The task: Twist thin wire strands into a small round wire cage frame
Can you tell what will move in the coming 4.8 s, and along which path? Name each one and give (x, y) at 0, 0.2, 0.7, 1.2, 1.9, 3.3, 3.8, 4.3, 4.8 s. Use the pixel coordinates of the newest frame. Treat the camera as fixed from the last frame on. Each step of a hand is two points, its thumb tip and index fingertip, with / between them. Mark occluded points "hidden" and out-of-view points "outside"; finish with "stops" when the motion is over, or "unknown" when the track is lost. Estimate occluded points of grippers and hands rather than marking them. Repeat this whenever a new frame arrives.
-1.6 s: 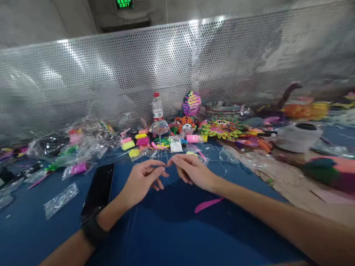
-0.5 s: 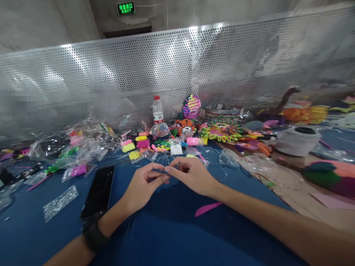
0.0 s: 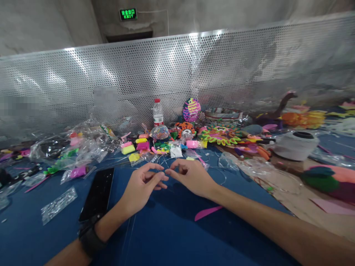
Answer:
thin silver wire cage frame: (165, 169) (165, 170) (168, 174) (170, 177) (167, 171) (166, 171) (166, 171) (168, 172) (162, 167)
left hand: (165, 173)/(164, 170) (165, 173)/(164, 172) (174, 185)/(174, 190) (176, 191)/(177, 196) (168, 178)/(170, 182) (164, 172)/(163, 175) (162, 171)/(162, 173) (164, 174)/(167, 178) (161, 164)/(158, 166)
right hand: (166, 170)/(171, 175) (168, 175)/(169, 170) (168, 169)/(170, 176) (171, 163)/(170, 168) (168, 169)/(174, 185) (164, 178)/(167, 197) (165, 177)/(168, 195) (164, 175)/(173, 194) (166, 178)/(160, 171)

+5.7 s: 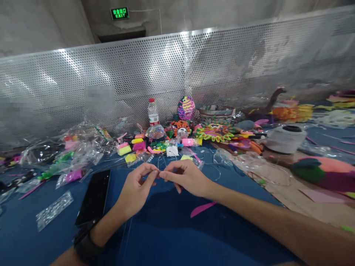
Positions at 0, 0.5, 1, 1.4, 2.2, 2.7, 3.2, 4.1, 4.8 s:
left hand: (159, 170)/(159, 173) (152, 164)/(153, 170) (153, 169)/(156, 170) (154, 173)/(160, 173) (152, 171)/(157, 171) (152, 171)/(156, 169) (156, 178)/(164, 177) (160, 178)/(159, 167) (160, 176)/(162, 174)
right hand: (159, 174)/(164, 181) (172, 181)/(173, 180) (178, 173)/(171, 167) (170, 173)/(169, 172) (165, 177)/(166, 176) (165, 177)/(166, 177) (166, 176)/(168, 177) (166, 171)/(167, 171) (167, 175)/(166, 170)

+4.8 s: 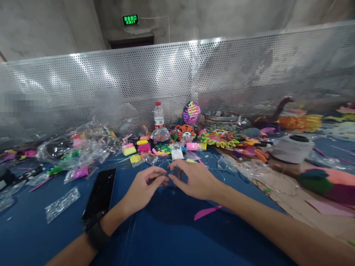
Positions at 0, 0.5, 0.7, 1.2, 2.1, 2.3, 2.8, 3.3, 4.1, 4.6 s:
left hand: (166, 176)/(168, 175) (167, 179)/(168, 171) (166, 178)/(167, 174) (165, 177)/(165, 170) (165, 175)/(160, 176) (164, 176)/(159, 176) (165, 178)/(168, 177) (165, 177)/(166, 175) (165, 177)/(165, 175) (164, 180)/(165, 179)
right hand: (172, 176)/(171, 171) (170, 174)/(171, 174) (171, 174)/(170, 169) (173, 172)/(164, 172) (173, 174)/(167, 170) (173, 174)/(169, 164) (173, 175)/(169, 164) (173, 174)/(170, 167) (176, 176)/(166, 180) (171, 179)/(167, 178)

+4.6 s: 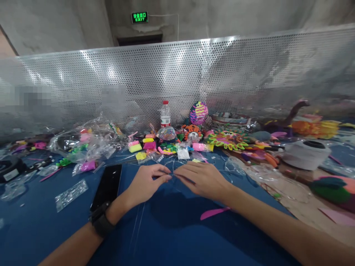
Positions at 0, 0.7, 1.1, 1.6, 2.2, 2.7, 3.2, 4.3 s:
right hand: (178, 176)/(174, 175) (178, 173)/(174, 173) (179, 173)/(174, 172) (179, 172)/(176, 172) (178, 173)/(176, 173) (179, 175)/(173, 169) (172, 186)/(172, 181) (176, 175)/(186, 186)

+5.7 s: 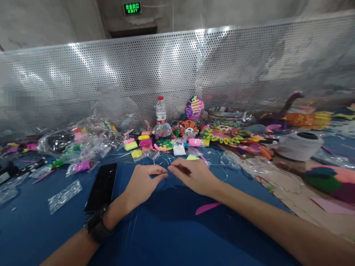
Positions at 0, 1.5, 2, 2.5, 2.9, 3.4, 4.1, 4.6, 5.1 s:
left hand: (167, 174)/(170, 176) (165, 172)/(168, 174) (167, 175)/(170, 179) (167, 173)/(171, 175) (165, 169)/(165, 168) (166, 168)/(167, 166) (165, 167)/(167, 170) stops
right hand: (171, 167)/(171, 172) (170, 172)/(168, 167) (170, 166)/(168, 167) (173, 175)/(170, 174) (172, 170)/(168, 168) (168, 165)/(161, 166) (171, 169)/(168, 177) (170, 167)/(171, 176) (167, 173)/(172, 180)

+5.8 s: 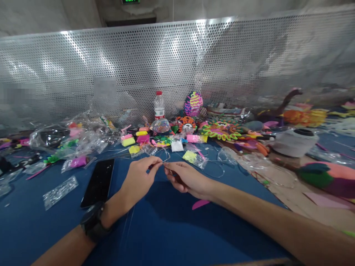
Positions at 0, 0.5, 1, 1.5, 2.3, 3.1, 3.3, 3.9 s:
left hand: (160, 163)/(164, 165) (161, 164)/(164, 167) (162, 166)/(166, 169) (161, 164)/(163, 165) (166, 167)/(165, 169) (164, 167)/(167, 167) (164, 170)/(167, 169) (162, 170)/(167, 172)
right hand: (163, 163)/(168, 174) (166, 160)/(169, 170) (165, 158)/(169, 168) (167, 163)/(164, 161) (166, 165)/(160, 159) (167, 167)/(161, 161) (167, 170)/(163, 162) (167, 168)/(164, 165)

